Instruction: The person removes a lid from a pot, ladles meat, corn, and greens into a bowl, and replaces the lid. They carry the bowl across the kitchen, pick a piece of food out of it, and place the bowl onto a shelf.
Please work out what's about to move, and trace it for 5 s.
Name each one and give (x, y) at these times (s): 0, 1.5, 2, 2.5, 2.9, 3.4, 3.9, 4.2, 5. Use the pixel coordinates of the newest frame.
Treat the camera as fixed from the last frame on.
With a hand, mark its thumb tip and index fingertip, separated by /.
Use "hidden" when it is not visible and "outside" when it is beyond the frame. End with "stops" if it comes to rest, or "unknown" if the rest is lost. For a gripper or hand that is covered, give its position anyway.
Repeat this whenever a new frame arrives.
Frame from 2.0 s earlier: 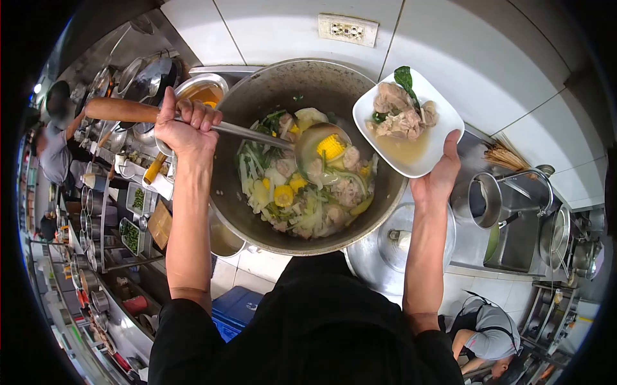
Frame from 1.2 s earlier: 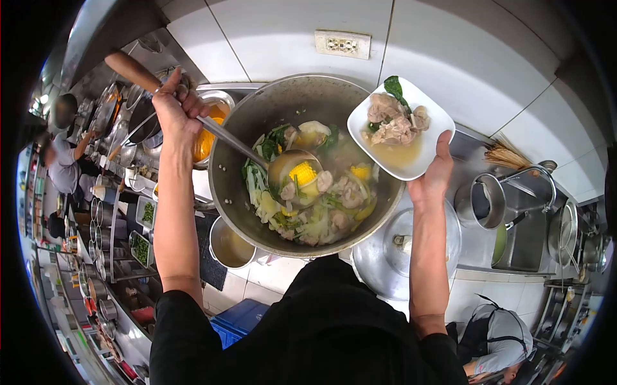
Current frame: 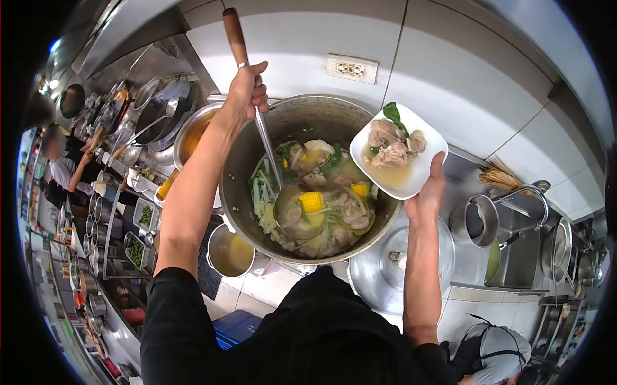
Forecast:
metal ladle with wooden handle: (264, 135) (241, 151) (223, 166) (175, 146) (171, 116) (145, 127) (151, 129) (153, 133) (250, 148)
white square bowl: hidden (318, 144) (336, 129) (341, 160) (313, 178) (307, 175) (315, 174) (332, 163) (367, 167)
left hand: (265, 62)/(250, 81) (187, 85)/(187, 108) (159, 106)/(160, 132) (98, 87)/(97, 116) (74, 52)/(73, 91) unknown

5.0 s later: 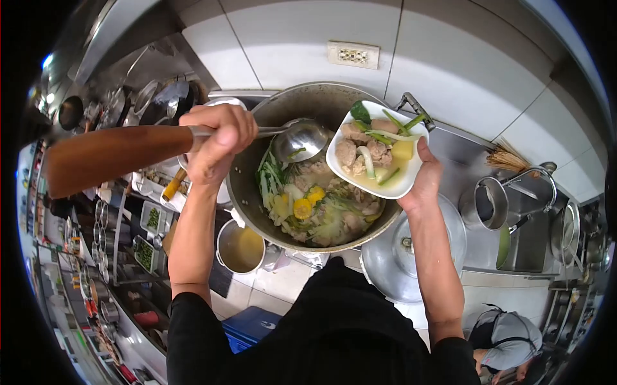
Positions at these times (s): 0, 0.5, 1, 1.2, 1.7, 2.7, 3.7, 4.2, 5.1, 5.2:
metal ladle with wooden handle: (260, 132) (256, 145) (236, 167) (258, 168) (257, 166) (237, 192) (184, 158) (214, 195) (185, 173) (181, 166)
white square bowl: (377, 150) (366, 150) (366, 147) (365, 149) (357, 161) (367, 157) (335, 158) (334, 156) stops
left hand: (229, 135)/(228, 148) (273, 173)/(244, 153) (244, 203)/(221, 179) (221, 180)/(209, 167) (220, 160)/(209, 162) (160, 140)/(164, 162) (33, 221)/(78, 243) outside/(145, 354) outside/(134, 364) unknown
right hand: (421, 138)/(397, 126) (409, 139)/(387, 128) (407, 135)/(384, 125) (407, 134)/(382, 127) (400, 144)/(373, 135) (409, 148)/(389, 137) (378, 149)/(356, 139) (378, 148)/(356, 138) (383, 142)/(359, 133) (384, 143)/(359, 133)

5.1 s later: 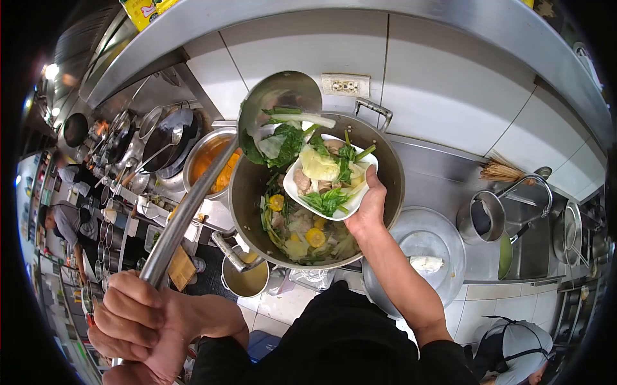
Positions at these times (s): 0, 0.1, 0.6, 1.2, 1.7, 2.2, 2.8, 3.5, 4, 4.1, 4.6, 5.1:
metal ladle with wooden handle: (198, 194) (195, 188) (177, 180) (248, 211) (268, 240) (259, 221) (259, 203) (259, 185) (250, 183) (240, 182) (190, 171) (191, 150)
white square bowl: (331, 178) (331, 179) (354, 169) (361, 173) (360, 175) (357, 178) (353, 177) (352, 176) (355, 176) (356, 174) (357, 172) (349, 176)
left hand: (117, 378)/(140, 353) (113, 374)/(137, 352) (68, 255)/(105, 254) (173, 250)/(210, 247) (228, 302)/(240, 289) (201, 238)/(226, 249) (200, 215)/(229, 224) (207, 160)/(230, 188) (191, 142)/(207, 171) (174, 149)/(191, 177) (105, 161)/(127, 183) (65, 149)/(85, 178)
right hand: (373, 167)/(351, 159) (373, 167)/(350, 159) (393, 161)/(372, 151) (399, 161)/(380, 151) (397, 164)/(379, 155) (395, 167)/(378, 157) (391, 167)/(373, 157) (392, 166)/(374, 157) (395, 166)/(376, 157) (396, 165)/(376, 156) (397, 165)/(377, 154) (387, 165)/(365, 158)

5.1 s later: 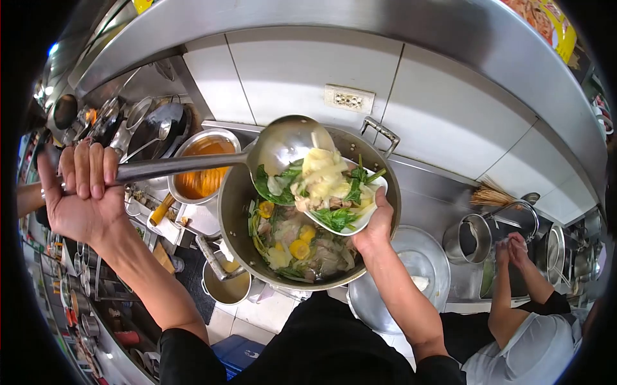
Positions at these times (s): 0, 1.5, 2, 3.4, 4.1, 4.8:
metal ladle with wooden handle: (183, 165) (217, 225) (240, 237) (214, 236) (174, 161) (161, 164)
white square bowl: (342, 195) (351, 194) (351, 194) (352, 195) (316, 208) (299, 210)
left hand: (46, 156)/(67, 191) (141, 248)/(178, 252) (169, 264)/(204, 265) (129, 203)/(141, 226) (74, 127)/(80, 155) unknown
right hand: (382, 188)/(360, 178) (389, 192)/(367, 179) (391, 194)/(371, 181) (393, 197)/(374, 183) (355, 196)/(331, 189) (339, 191)/(316, 186)

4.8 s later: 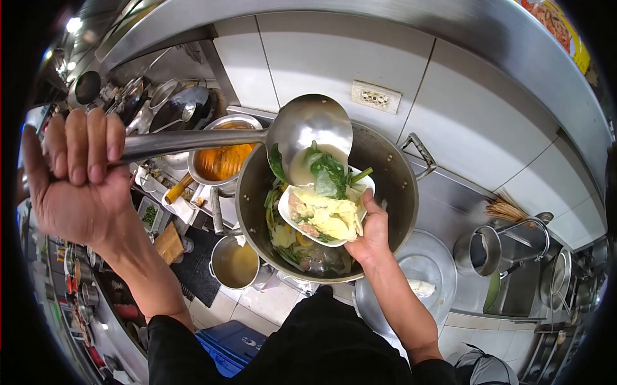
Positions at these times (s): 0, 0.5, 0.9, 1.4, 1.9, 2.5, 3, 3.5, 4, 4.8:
metal ladle with wooden handle: (198, 140) (189, 155) (175, 160) (221, 208) (261, 230) (248, 220) (197, 183) (197, 128) (233, 112) (193, 140)
white square bowl: (326, 205) (331, 199) (344, 192) (359, 191) (363, 193) (365, 194) (364, 192) (334, 205) (332, 209) (327, 204)
right hand: (368, 190)/(345, 182) (372, 189)/(349, 179) (385, 187)/(363, 176) (397, 187)/(375, 174) (402, 192)/(381, 180) (404, 192)/(383, 182) (402, 190)/(381, 178) (373, 192)/(350, 187) (370, 191)/(346, 189) (366, 190)/(342, 183)

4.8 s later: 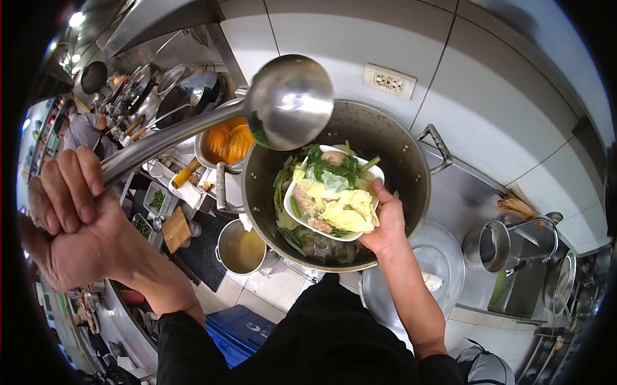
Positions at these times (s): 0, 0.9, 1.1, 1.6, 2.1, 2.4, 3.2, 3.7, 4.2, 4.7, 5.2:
metal ladle with wooden handle: (183, 130) (265, 211) (270, 209) (249, 194) (200, 125) (207, 104) (232, 135) (221, 174) (246, 210) (272, 174) (272, 174)
white square bowl: (334, 193) (373, 185) (374, 185) (375, 184) (365, 188) (342, 193) (339, 195) (363, 190) (369, 190) (364, 193) (364, 200)
right hand: (375, 180)/(349, 171) (416, 181)/(395, 171) unknown

